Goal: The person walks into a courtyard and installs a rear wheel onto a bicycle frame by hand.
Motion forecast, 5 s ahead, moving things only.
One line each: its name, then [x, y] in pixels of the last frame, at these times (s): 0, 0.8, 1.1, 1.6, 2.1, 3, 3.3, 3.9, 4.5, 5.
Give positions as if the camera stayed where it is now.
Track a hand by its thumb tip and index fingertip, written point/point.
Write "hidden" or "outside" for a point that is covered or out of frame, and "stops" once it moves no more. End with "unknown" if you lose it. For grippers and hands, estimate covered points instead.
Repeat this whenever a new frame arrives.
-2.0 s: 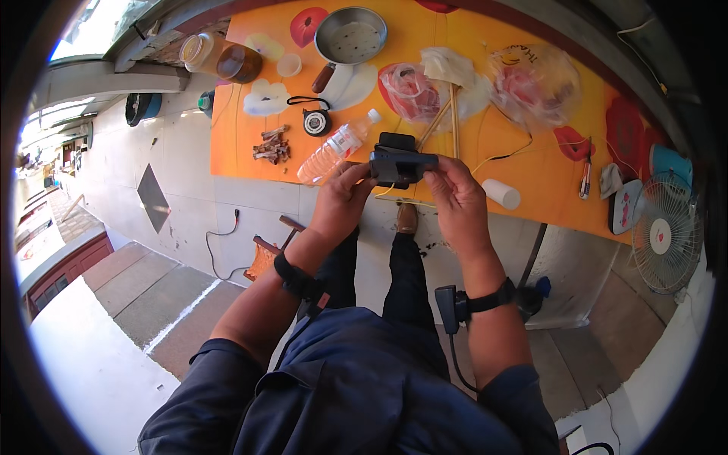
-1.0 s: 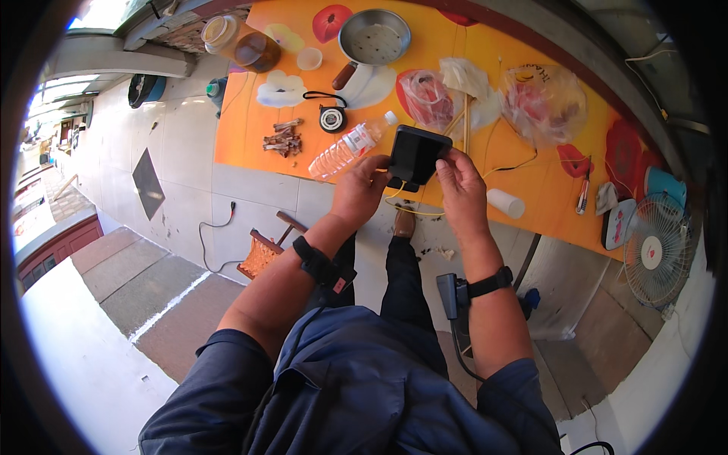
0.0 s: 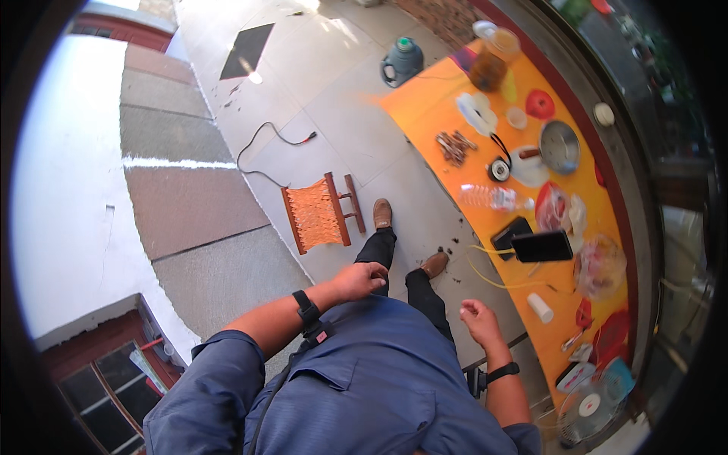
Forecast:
left hand: [383, 282]/[384, 272] [275, 175]/[280, 173] [246, 132]/[252, 135] [225, 81]/[229, 82] [197, 25]/[201, 27] outside outside outside outside outside
right hand: [461, 310]/[463, 303] [383, 122]/[387, 123] [367, 65]/[370, 69] [319, 10]/[324, 15] outside outside outside outside unknown

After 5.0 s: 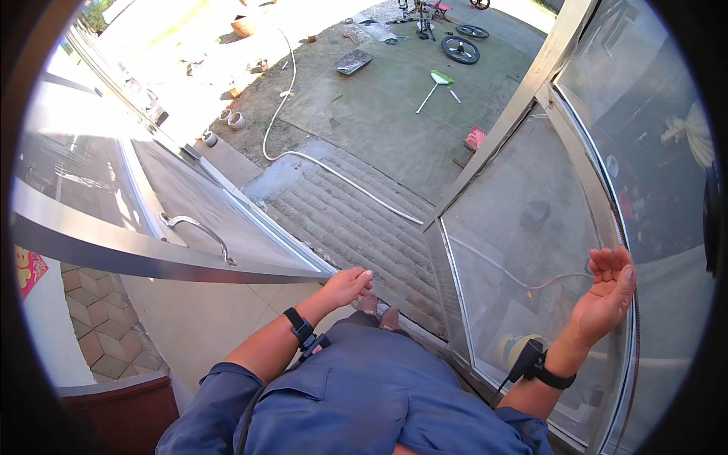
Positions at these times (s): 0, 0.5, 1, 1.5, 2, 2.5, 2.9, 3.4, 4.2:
metal-framed screen door: [540, 233] [564, 246] [578, 253] [575, 278] [493, 282] [430, 270] [429, 267] hidden hidden
left hand: [369, 273]/[370, 281] [391, 208]/[391, 218] [365, 179]/[366, 190] [367, 140]/[367, 150] [392, 124]/[389, 134] [393, 113]/[386, 121] [400, 113]/[394, 121] [434, 113]/[429, 122] [456, 112]/[452, 120]
right hand: [628, 270]/[620, 245] [657, 266]/[654, 251] [593, 197]/[596, 200] [533, 217]/[529, 233] [466, 229]/[461, 245] [430, 239]/[423, 250] [432, 233]/[425, 244] [462, 256]/[456, 263] [506, 175]/[505, 182]

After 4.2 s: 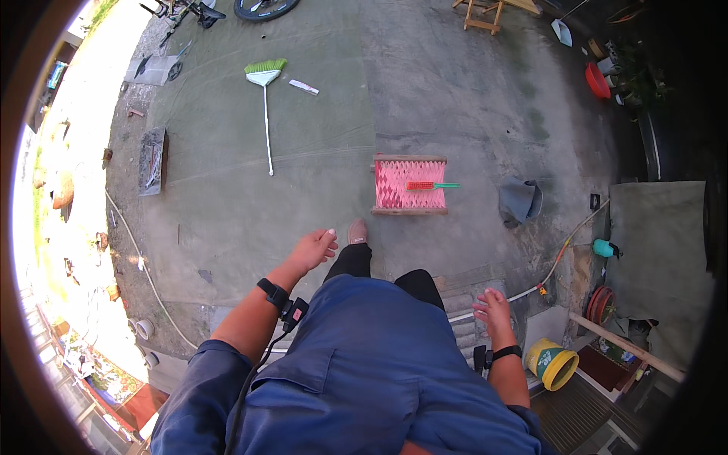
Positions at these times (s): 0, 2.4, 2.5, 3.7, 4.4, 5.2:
pink woven folding stool: [409, 185] [439, 176] [436, 173] [158, 134] [134, 106] [143, 42]
left hand: [331, 230]/[335, 239] [411, 183]/[406, 185] [410, 181]/[405, 182] [167, 179]/[169, 182] [132, 140]/[132, 146] [133, 68]/[130, 75]
right hand: [487, 290]/[486, 288] [482, 201]/[484, 193] [482, 197]/[483, 190] [295, 87]/[304, 89] [231, 37]/[241, 32] outside

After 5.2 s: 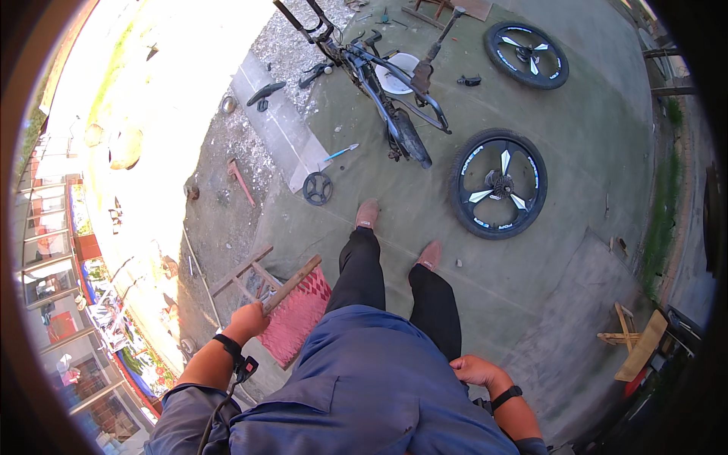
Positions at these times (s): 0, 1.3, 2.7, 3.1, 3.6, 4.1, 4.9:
pink woven folding stool: [290, 309] [374, 255] [381, 259] stops
left hand: [267, 319]/[259, 312] [321, 241]/[320, 239] [364, 175]/[365, 169] [363, 175]/[363, 170] [361, 175]/[362, 170] [359, 176]/[360, 171] [361, 169]/[362, 164]
right hand: [443, 376]/[445, 380] [430, 228]/[432, 224] [473, 255]/[475, 251] [485, 249]/[485, 247] [483, 245]/[483, 243] stops

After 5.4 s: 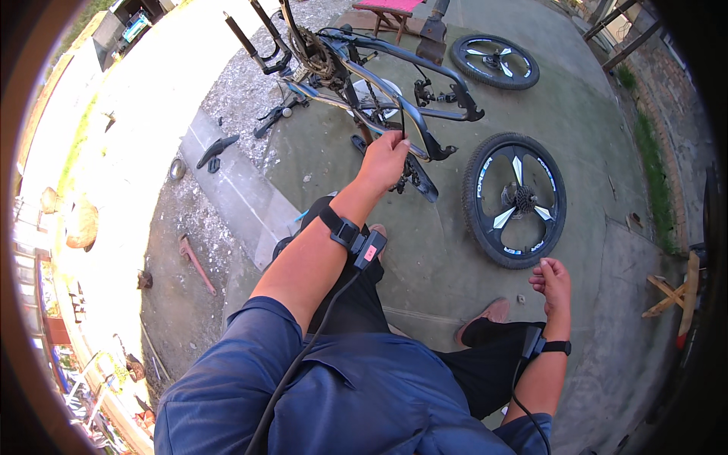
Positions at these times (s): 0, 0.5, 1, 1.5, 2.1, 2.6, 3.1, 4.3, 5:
left hand: [406, 143]/[405, 138] [412, 144]/[415, 147] [416, 140]/[420, 147] [414, 142]/[418, 143] [407, 141]/[406, 139] [405, 140]/[407, 136] [403, 141]/[404, 133] [388, 143]/[387, 123] [386, 141]/[385, 122]

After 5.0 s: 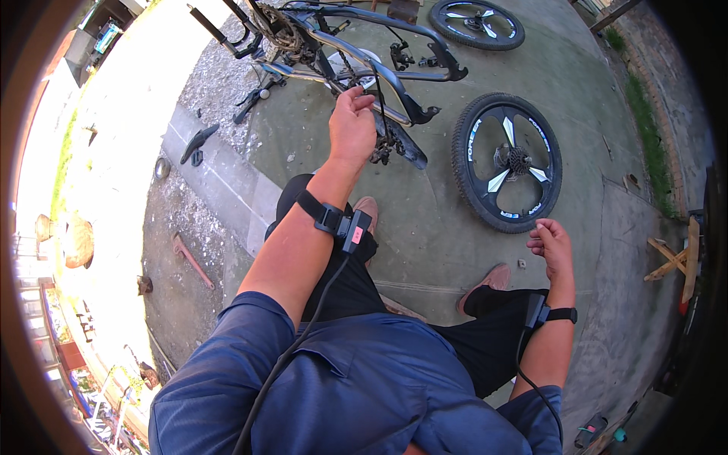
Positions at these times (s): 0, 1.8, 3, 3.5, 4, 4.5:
left hand: [363, 110]/[361, 90] [367, 111]/[364, 90] [367, 112]/[363, 93] [370, 118]/[370, 101] [424, 199]/[426, 188] [424, 203]/[427, 190]

